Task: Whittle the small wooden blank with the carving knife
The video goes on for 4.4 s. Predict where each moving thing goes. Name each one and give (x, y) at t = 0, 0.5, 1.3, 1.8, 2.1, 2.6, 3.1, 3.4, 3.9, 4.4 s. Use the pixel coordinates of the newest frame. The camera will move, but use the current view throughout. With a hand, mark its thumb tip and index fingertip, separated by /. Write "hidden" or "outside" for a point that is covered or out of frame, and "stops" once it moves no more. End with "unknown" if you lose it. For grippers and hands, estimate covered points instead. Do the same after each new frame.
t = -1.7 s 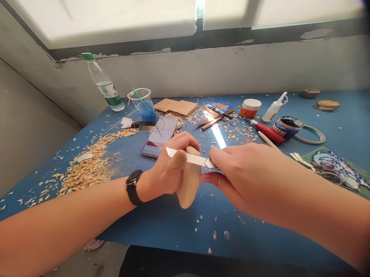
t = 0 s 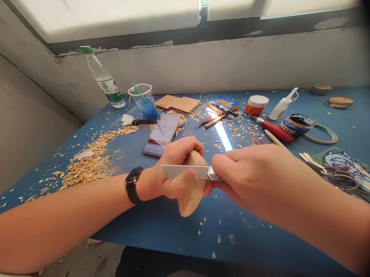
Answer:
small wooden blank: (194, 185) (189, 185) (186, 182) (185, 185) (187, 184) (189, 181) (188, 183) (188, 186) (185, 178) (192, 166)
carving knife: (200, 172) (198, 170) (195, 175) (193, 172) (194, 173) (193, 180) (194, 172) (194, 174) (194, 170) (187, 184)
left hand: (203, 173)/(199, 162) (196, 173)/(195, 161) (200, 179)/(211, 140) (198, 180)/(213, 156) (205, 184)/(216, 155) (207, 196)/(222, 154) (207, 176)/(220, 157) (205, 171)/(217, 156) (202, 195)/(213, 147) (222, 201)/(223, 160)
right hand: (222, 174)/(226, 180) (213, 176)/(224, 182) (203, 178)/(216, 186) (193, 183)/(210, 178) (206, 176)/(214, 182) (202, 179)/(211, 179) (198, 177)/(209, 172) (204, 175)/(213, 176) (202, 171)/(213, 176) (224, 174)/(216, 184)

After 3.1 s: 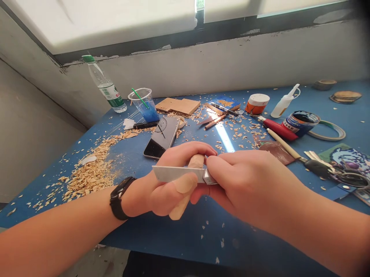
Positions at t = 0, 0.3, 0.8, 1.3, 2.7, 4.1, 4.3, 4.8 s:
small wooden blank: (188, 186) (188, 189) (185, 181) (192, 169) (192, 166) (192, 169) (190, 171) (187, 179)
carving knife: (195, 175) (195, 176) (194, 172) (188, 187) (184, 183) (193, 181) (197, 166) (195, 166)
left hand: (206, 179)/(220, 159) (204, 174)/(217, 158) (203, 198)/(213, 148) (224, 205)/(223, 161) (217, 200)/(212, 146) (224, 191)/(211, 184) (224, 181)/(213, 165) (209, 170)/(208, 150)
right hand: (199, 179)/(211, 174) (206, 177)/(215, 178) (203, 174)/(215, 178) (226, 176)/(218, 187) (213, 187)/(209, 184) (231, 181)/(225, 186) (235, 175)/(230, 182) (201, 178)/(222, 176)

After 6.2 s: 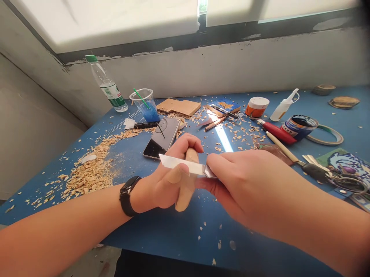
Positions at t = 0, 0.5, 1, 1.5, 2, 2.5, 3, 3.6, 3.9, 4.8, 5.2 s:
small wooden blank: (188, 182) (188, 182) (191, 166) (191, 177) (189, 181) (187, 178) (186, 173) (185, 183) (187, 184) (188, 180) (188, 185)
carving knife: (197, 169) (195, 175) (197, 176) (197, 172) (198, 168) (196, 163) (190, 182) (191, 178) (193, 172) (187, 186) (191, 177)
left hand: (188, 161)/(201, 153) (199, 173)/(207, 158) (194, 204)/(209, 159) (198, 178)/(213, 152) (205, 170)/(207, 160) (191, 159)/(203, 157) (201, 199)/(198, 167) (203, 184)/(199, 165) (202, 172)/(200, 162) (208, 204)/(196, 170) (208, 182)/(201, 168)
right hand: (206, 175)/(221, 183) (219, 179)/(220, 187) (219, 180)/(217, 182) (224, 179)/(221, 182) (227, 175)/(224, 180) (219, 170)/(223, 177) (209, 184)/(215, 193) (215, 177)/(218, 188) (219, 175)/(218, 182) (212, 185)/(209, 187) (216, 173)/(210, 171)

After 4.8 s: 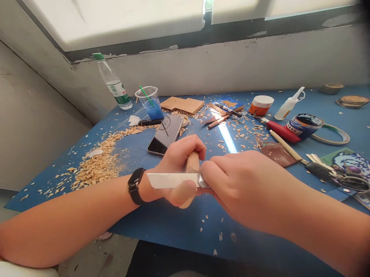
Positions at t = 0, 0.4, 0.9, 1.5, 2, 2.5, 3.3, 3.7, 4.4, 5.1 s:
small wooden blank: (191, 172) (192, 178) (188, 180) (192, 167) (194, 160) (196, 161) (191, 159) (196, 161) (192, 164) (200, 160)
carving knife: (190, 180) (194, 172) (191, 170) (191, 178) (196, 174) (194, 175) (196, 160) (193, 176) (203, 162) (199, 174)
left hand: (211, 194)/(199, 164) (211, 174)/(204, 163) (201, 184)/(201, 160) (216, 199)/(211, 151) (215, 202)/(219, 163) (218, 184)/(202, 192) (230, 176)/(200, 176) (218, 184)/(201, 182) (222, 175)/(196, 184) (220, 175)/(205, 178)
right hand: (215, 180)/(212, 182) (218, 168)/(213, 166) (209, 174)/(216, 179) (213, 176)/(216, 188) (209, 169)/(213, 178) (225, 165)/(217, 175) (225, 168)/(219, 174) (226, 169)/(216, 174) (228, 179)/(226, 184) (229, 166)/(225, 174)

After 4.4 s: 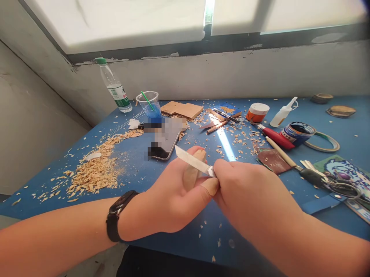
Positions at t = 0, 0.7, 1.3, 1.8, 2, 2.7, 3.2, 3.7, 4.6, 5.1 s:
small wooden blank: (193, 170) (200, 165) (200, 168) (198, 160) (200, 157) (199, 159) (205, 167) (205, 164) (204, 164) (203, 161)
carving knife: (202, 167) (198, 180) (198, 188) (201, 172) (203, 169) (200, 169) (200, 181) (200, 179) (200, 181) (203, 173)
left hand: (221, 181)/(196, 189) (220, 181)/(205, 184) (229, 188)/(209, 182) (224, 177)/(204, 183) (229, 176)/(205, 181) (225, 175)/(203, 182) (230, 185)/(216, 182) (227, 183)/(213, 181) (240, 189)/(218, 175) (235, 183)/(218, 166)
right hand: (227, 184)/(225, 189) (228, 172)/(223, 180) (231, 176)/(227, 186) (238, 177)/(230, 182) (239, 176)/(233, 183) (237, 170)/(230, 179) (239, 170)/(232, 179) (240, 170)/(231, 180) (236, 173)/(231, 182) (243, 174)/(234, 182)

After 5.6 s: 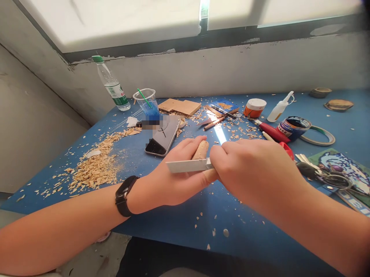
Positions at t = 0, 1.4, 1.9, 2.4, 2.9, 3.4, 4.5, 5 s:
small wooden blank: (200, 153) (201, 156) (201, 150) (206, 150) (211, 150) (210, 152) (208, 154) (204, 148)
carving knife: (200, 165) (199, 168) (198, 157) (208, 150) (205, 153) (206, 156) (205, 159) (205, 155)
left hand: (225, 170)/(213, 165) (220, 176)/(217, 166) (224, 168)/(202, 168) unknown
right hand: (236, 165)/(231, 173) (232, 168)/(227, 173) (230, 162)/(224, 166) (217, 156)/(217, 154) (222, 154)/(222, 154) (220, 158)/(222, 157) (217, 162)/(221, 160) (214, 161)/(222, 159)

